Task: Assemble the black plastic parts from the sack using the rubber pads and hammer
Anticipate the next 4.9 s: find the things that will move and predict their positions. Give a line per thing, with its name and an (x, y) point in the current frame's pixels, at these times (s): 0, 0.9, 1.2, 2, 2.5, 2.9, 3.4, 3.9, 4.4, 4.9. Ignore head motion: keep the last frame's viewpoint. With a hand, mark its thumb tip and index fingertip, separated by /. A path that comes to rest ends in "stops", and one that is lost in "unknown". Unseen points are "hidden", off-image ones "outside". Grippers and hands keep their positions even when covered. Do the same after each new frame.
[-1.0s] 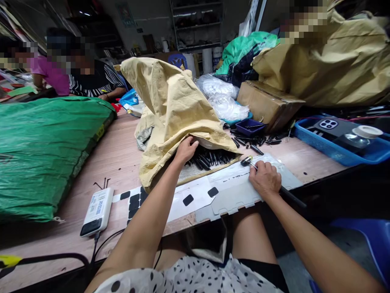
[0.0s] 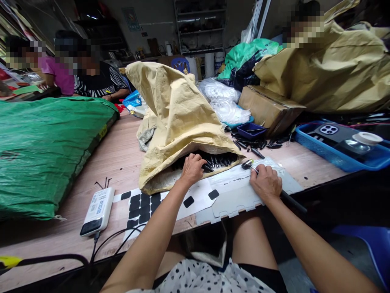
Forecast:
small hammer with black handle: (274, 186) (274, 186) (274, 186) (274, 186) (273, 185) (236, 208) (226, 214) (241, 205) (264, 194) (264, 195)
black plastic part: (205, 167) (206, 191) (206, 192) (206, 192) (205, 193) (205, 193) (205, 192) (205, 192) (202, 194) (194, 195)
left hand: (201, 169)/(208, 165) (206, 196)/(205, 190) (205, 195)/(205, 190) (205, 196)/(204, 191) (207, 197)/(205, 191) (207, 196)/(205, 191) (207, 196)/(204, 193) (206, 195)/(204, 192) (205, 197)/(203, 192) (199, 195)/(200, 192)
right hand: (254, 170)/(258, 170) (254, 170)/(258, 171) (252, 172)/(254, 166) (242, 176)/(242, 168) (261, 175)/(264, 176) (226, 198)/(220, 188) (221, 205)/(212, 193) (232, 196)/(228, 185) (250, 180)/(249, 174) (194, 194)/(195, 196)

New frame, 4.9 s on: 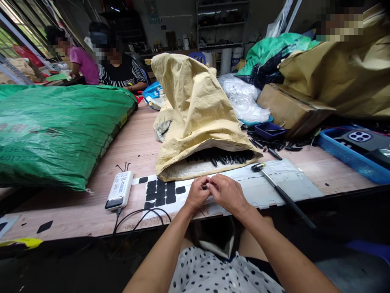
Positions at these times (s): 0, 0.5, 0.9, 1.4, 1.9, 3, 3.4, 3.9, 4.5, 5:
black plastic part: (208, 186) (208, 197) (218, 179) (217, 183) (219, 186) stops
left hand: (213, 187)/(214, 185) (206, 182)/(207, 168) (212, 182)/(210, 175) (218, 187)/(218, 183) (218, 188)/(219, 184) (217, 188)/(219, 187) (213, 189)/(218, 189) (219, 192)/(220, 187) (220, 190)/(222, 187) (214, 190)/(218, 189)
right hand: (209, 185)/(209, 187) (209, 205)/(209, 199) (218, 177)/(220, 175) (220, 183)/(221, 181) (224, 188)/(225, 189) (220, 191)/(224, 193) (220, 190)/(224, 195) (223, 191)/(224, 192) (223, 190)/(224, 191) (219, 192)/(223, 192)

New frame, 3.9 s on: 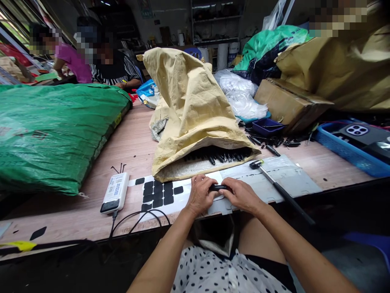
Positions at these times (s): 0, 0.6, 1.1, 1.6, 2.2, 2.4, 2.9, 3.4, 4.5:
left hand: (217, 190)/(218, 185) (218, 189)/(220, 186) (212, 189)/(216, 187) (210, 189)/(214, 188) (214, 190)/(217, 188) (214, 190)/(217, 188) (218, 191)/(220, 187) (217, 191)/(219, 187) (228, 249)/(233, 236)
right hand: (222, 190)/(223, 191) (222, 189)/(223, 189) (217, 191)/(221, 191) (218, 186)/(221, 191) (220, 195)/(227, 194) (220, 194)/(226, 194) (220, 191)/(222, 191) (219, 190)/(222, 191) (242, 173)/(239, 171)

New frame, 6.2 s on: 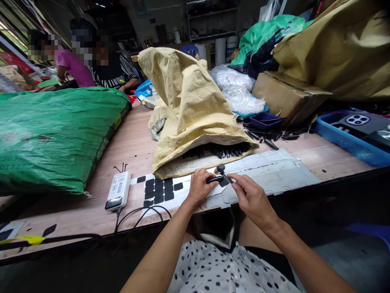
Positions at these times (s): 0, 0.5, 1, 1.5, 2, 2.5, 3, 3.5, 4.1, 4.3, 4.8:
small hammer with black handle: (249, 197) (249, 200) (288, 182) stops
left hand: (217, 183)/(216, 179) (217, 182)/(216, 178) (215, 181)/(215, 178) (214, 180)/(215, 178) (208, 181)/(213, 179) (211, 181)/(214, 179) stops
right hand: (235, 185)/(227, 176) (236, 188)/(228, 178) (274, 169)/(272, 164) (217, 181)/(221, 180) (216, 180)/(219, 185) (216, 183)/(219, 183) stops

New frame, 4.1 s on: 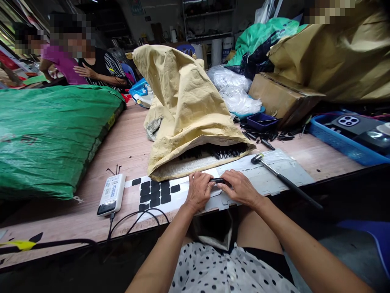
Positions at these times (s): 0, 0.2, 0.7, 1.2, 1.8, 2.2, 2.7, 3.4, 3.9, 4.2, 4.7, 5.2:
black plastic part: (218, 181) (216, 181) (216, 181) (217, 181) (216, 182) (216, 182) (217, 183) (215, 183) (230, 204) hidden hidden hidden
left hand: (213, 182)/(214, 181) (212, 183)/(214, 181) (211, 183)/(213, 181) (213, 183)/(214, 181) (213, 184)/(215, 182) (215, 184)/(214, 182) (214, 185)/(215, 182) (215, 186)/(214, 182) (230, 209)/(231, 204) (220, 236)/(221, 227) (213, 160)/(217, 156) (216, 162)/(216, 160)
right hand: (218, 185)/(223, 185) (218, 182)/(222, 186) (217, 183)/(220, 185) (215, 185)/(219, 185) (215, 185)/(219, 185) (215, 185)/(219, 184) (215, 186)/(219, 185) (217, 188)/(219, 184) (226, 174)/(223, 175) (225, 175)/(223, 176) (226, 174)/(223, 175) (227, 172)/(224, 175)

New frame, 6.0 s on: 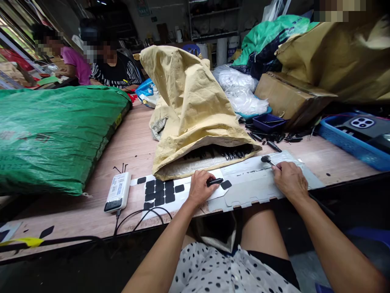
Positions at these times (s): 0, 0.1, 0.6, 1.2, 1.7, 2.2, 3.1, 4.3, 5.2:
small hammer with black handle: (295, 185) (295, 184) (245, 198) (272, 189) (300, 185) stops
left hand: (217, 184)/(216, 181) (217, 184)/(215, 181) (218, 185)/(214, 182) (217, 184)/(216, 181) (216, 181)/(216, 180) (216, 180)/(216, 180) (214, 176)/(212, 187) (215, 177)/(215, 183) (223, 236)/(223, 231)
right hand: (274, 167)/(276, 169) (269, 166)/(268, 168) (226, 185)/(218, 178) (250, 172)/(246, 165) (260, 170)/(259, 164) (220, 182)/(223, 182) (219, 184)/(223, 185) (232, 168)/(234, 171) (232, 168)/(234, 171)

